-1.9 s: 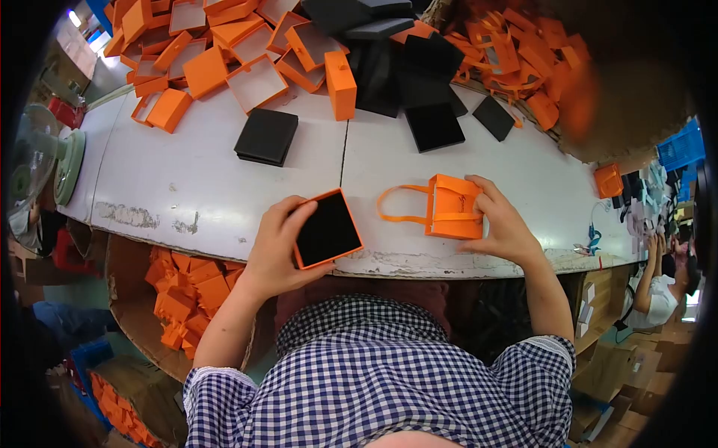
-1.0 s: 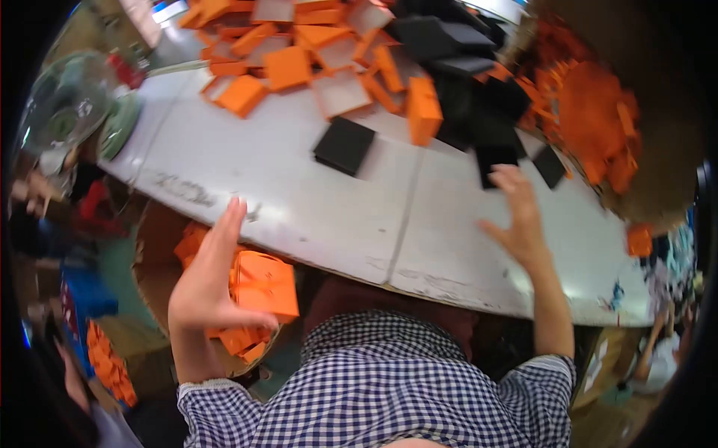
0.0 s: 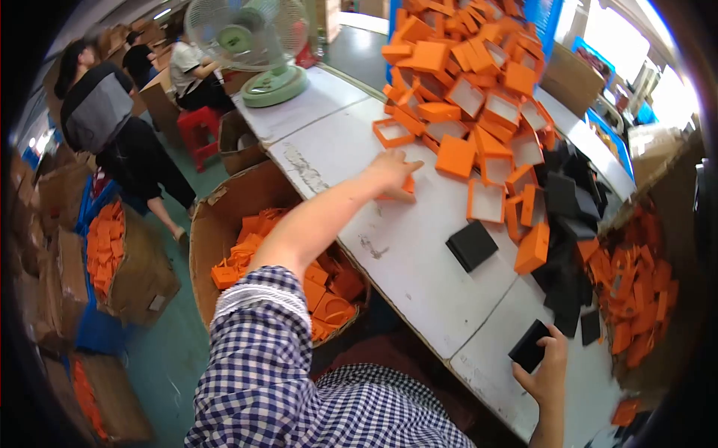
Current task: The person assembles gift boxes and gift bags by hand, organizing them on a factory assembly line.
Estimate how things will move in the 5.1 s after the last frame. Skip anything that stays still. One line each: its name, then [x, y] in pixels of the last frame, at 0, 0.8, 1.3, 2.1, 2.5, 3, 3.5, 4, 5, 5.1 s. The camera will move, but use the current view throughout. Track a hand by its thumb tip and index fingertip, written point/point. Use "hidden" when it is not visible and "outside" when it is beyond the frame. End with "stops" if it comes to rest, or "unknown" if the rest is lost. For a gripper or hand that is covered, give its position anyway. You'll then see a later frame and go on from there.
orange box tray: [401, 188] [497, 347] [499, 345] [489, 336] [488, 341] [457, 337] [451, 339] [466, 340] [495, 349] [495, 359]
black foam insert: [531, 345] [483, 347] [485, 344] [489, 335] [486, 339] [464, 333] [466, 333] [465, 331] [472, 350] [474, 361]
orange box sleeve with ribbon handles: hidden hidden [623, 285] [571, 359] [527, 365] [521, 362] [527, 359] [519, 361] [511, 366] [513, 369]
left hand: [407, 198]/[412, 164] [460, 368]/[505, 318] [461, 362]/[486, 359] [465, 357]/[465, 346] [470, 360]/[495, 331] [445, 352]/[469, 319] [448, 353]/[461, 325] [446, 352]/[478, 299] [445, 378]/[491, 309] [446, 385]/[497, 323]
right hand: [518, 364]/[539, 346] [470, 377]/[491, 341] [597, 307]/[624, 292] [560, 373]/[586, 357] [520, 374]/[553, 348] [519, 348]/[532, 336] [556, 318]/[551, 325] [505, 384]/[529, 369] [495, 394]/[526, 373] [494, 397]/[527, 373]

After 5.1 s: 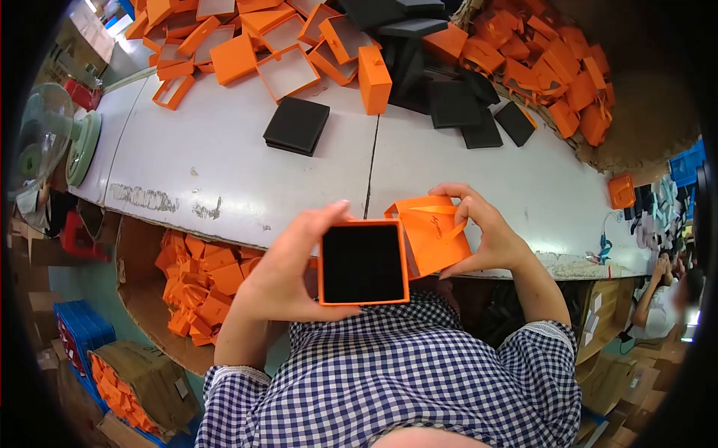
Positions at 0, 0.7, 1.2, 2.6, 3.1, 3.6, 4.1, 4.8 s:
orange box sleeve with ribbon handles: [433, 234] [432, 249] [388, 262] hidden hidden hidden hidden hidden
orange box tray: [233, 58] [233, 58] [233, 58] [378, 234] [385, 236] stops
black foam insert: [453, 103] [453, 103] [453, 103] [455, 101] [463, 126] [454, 138] [464, 165] [470, 181]
black foam insert: hidden hidden hidden hidden [457, 132] [446, 143] [453, 170] [455, 184]
left hand: [355, 308]/[349, 204] [358, 310]/[359, 212] [398, 318]/[377, 203] [377, 270]/[364, 228] [379, 250]/[363, 164] [443, 154]/[440, 111] [443, 173]/[448, 137] [457, 185]/[465, 149]
right hand: [440, 273]/[461, 224] [439, 291]/[462, 237] [393, 302]/[403, 247] [460, 127]/[459, 80] [463, 145]/[470, 107] [459, 157]/[470, 131] [458, 164]/[470, 147] [483, 161]/[477, 161]

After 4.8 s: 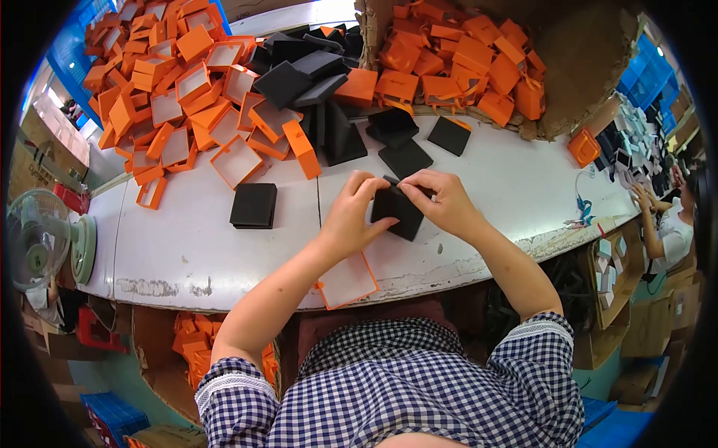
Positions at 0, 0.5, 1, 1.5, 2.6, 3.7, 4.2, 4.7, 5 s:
orange box tray: [348, 280] [348, 280] [348, 280] [353, 269] [320, 259] [314, 258] [290, 274] stops
black foam insert: [399, 208] [415, 210] [415, 228] [338, 267] [328, 230] [304, 259] [279, 274] stops
black foam insert: [394, 214] [398, 226] [310, 192] stops
orange box sleeve with ribbon handles: hidden hidden hidden hidden [494, 62] [392, 258] [372, 252] [372, 257] [377, 251]
left hand: [390, 215]/[383, 183] [384, 228]/[381, 213] [279, 215]/[280, 194] [352, 302]/[315, 232] [333, 283]/[331, 257] [314, 290]/[304, 270] [295, 299]/[269, 282] stops
right hand: [404, 186]/[402, 188] [405, 197]/[407, 194] [430, 206]/[439, 181] [371, 296]/[348, 261] [496, 75]/[504, 61] [426, 269]/[388, 238] [363, 264]/[361, 209] [339, 222]/[341, 219] [391, 273]/[401, 253]

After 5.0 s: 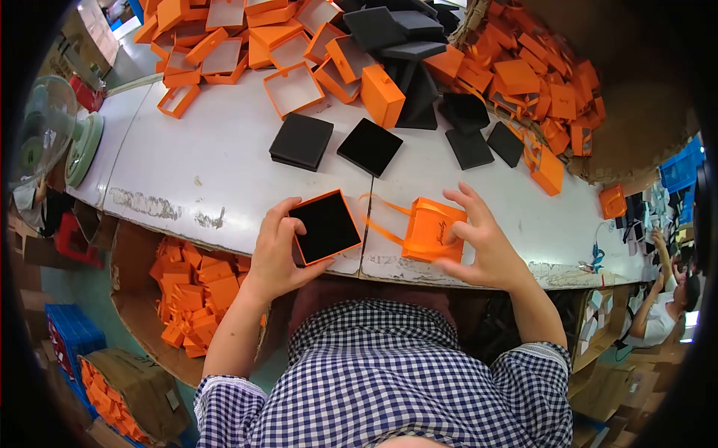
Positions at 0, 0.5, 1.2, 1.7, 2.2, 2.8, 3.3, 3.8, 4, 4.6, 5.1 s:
orange box tray: [324, 227] [361, 267] hidden hidden hidden hidden hidden hidden [421, 220] [489, 226] [434, 215]
black foam insert: [324, 227] [360, 268] hidden hidden hidden hidden hidden hidden [420, 221] [489, 226] [434, 215]
black foam insert: [369, 147] [369, 147] [366, 147] [401, 169] stops
orange box sleeve with ribbon handles: [434, 231] [424, 256] hidden hidden [195, 312] [289, 292] [365, 264] [385, 269] [345, 247] [479, 282] [622, 226]
left hand: [323, 257]/[298, 231] [352, 308]/[340, 246] [247, 277]/[203, 179] [211, 120]/[183, 75] [224, 320]/[193, 309] [284, 312]/[285, 309] [364, 288]/[332, 225] [376, 289]/[371, 229] [344, 268]/[333, 201] [432, 312]/[460, 226] [413, 263]/[437, 220]
right hand: [441, 258]/[458, 241] [439, 293]/[457, 250] [366, 190]/[379, 139] [402, 192]/[411, 163] [409, 188]/[416, 160] [349, 328]/[330, 236] [396, 286]/[414, 239] [396, 265]/[402, 262] [455, 220]/[455, 227] [445, 318]/[463, 236] [619, 229]/[629, 228]

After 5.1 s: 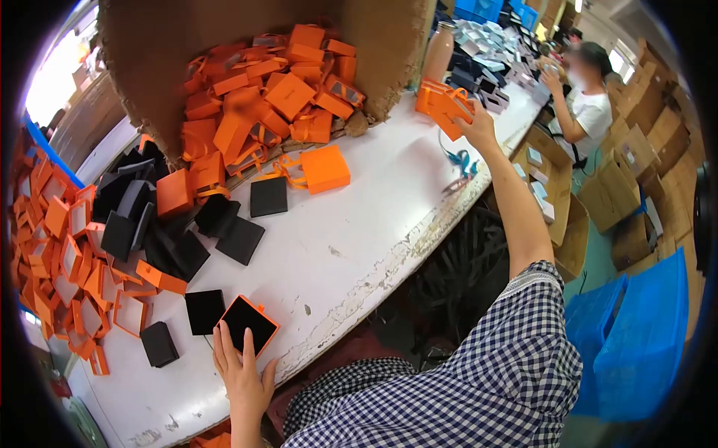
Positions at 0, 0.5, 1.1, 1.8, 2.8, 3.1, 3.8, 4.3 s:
orange box tray: [247, 326] [263, 332] [250, 368] [238, 372] [212, 384] [238, 386] hidden hidden
black foam insert: [247, 326] [263, 332] [250, 368] [238, 372] [211, 384] [238, 387] hidden hidden
black foam insert: [205, 311] [231, 338] [204, 314] [204, 314] [204, 314] [204, 314] [204, 315] [239, 307]
orange box sleeve with ribbon handles: [451, 112] [418, 124] stops
orange box sleeve with ribbon handles: [324, 169] [324, 169] [311, 172] [308, 297] [273, 322] [266, 350] outside hidden
left hand: [272, 365]/[247, 331] [278, 364]/[257, 340] [270, 385]/[238, 357] [256, 398]/[221, 368] [240, 405]/[202, 389] [263, 411]/[216, 375] [177, 422]/[128, 393] [120, 369]/[108, 367]
right hand: [452, 117]/[463, 103] [353, 188]/[349, 153] [314, 196]/[313, 154] [268, 276]/[304, 269] [312, 323]/[307, 302] [314, 360]/[300, 327] [225, 337]/[190, 308] [251, 330]/[226, 298]

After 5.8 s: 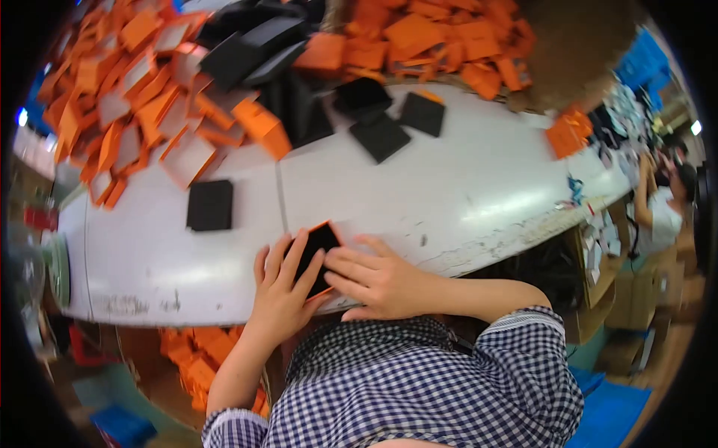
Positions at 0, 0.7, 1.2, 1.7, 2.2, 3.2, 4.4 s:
black foam insert: [317, 255] [309, 245] [296, 253] [283, 280] [280, 280] hidden hidden
orange box tray: [317, 258] [298, 255] [292, 258] [276, 288] [273, 285] hidden hidden
orange box sleeve with ribbon handles: hidden [471, 76] [392, 219] [391, 228] [394, 218] hidden hidden
black foam insert: [210, 205] [210, 205] [210, 205] [210, 205] [210, 205] [210, 205] [325, 192]
orange box tray: [187, 157] [187, 157] [187, 157] [187, 157] [187, 157] [187, 157] [333, 288]
left hand: [321, 293]/[320, 254] [311, 284]/[311, 268] [306, 293]/[300, 260] [291, 318]/[261, 256] [294, 319]/[239, 254] [197, 335]/[142, 281] [327, 320]/[325, 267]
right hand: [347, 315]/[329, 277] [471, 96]/[485, 66] [400, 254]/[394, 193] [353, 202]/[350, 190] [413, 255]/[429, 223] [287, 257]/[268, 194] [338, 209]/[331, 192]

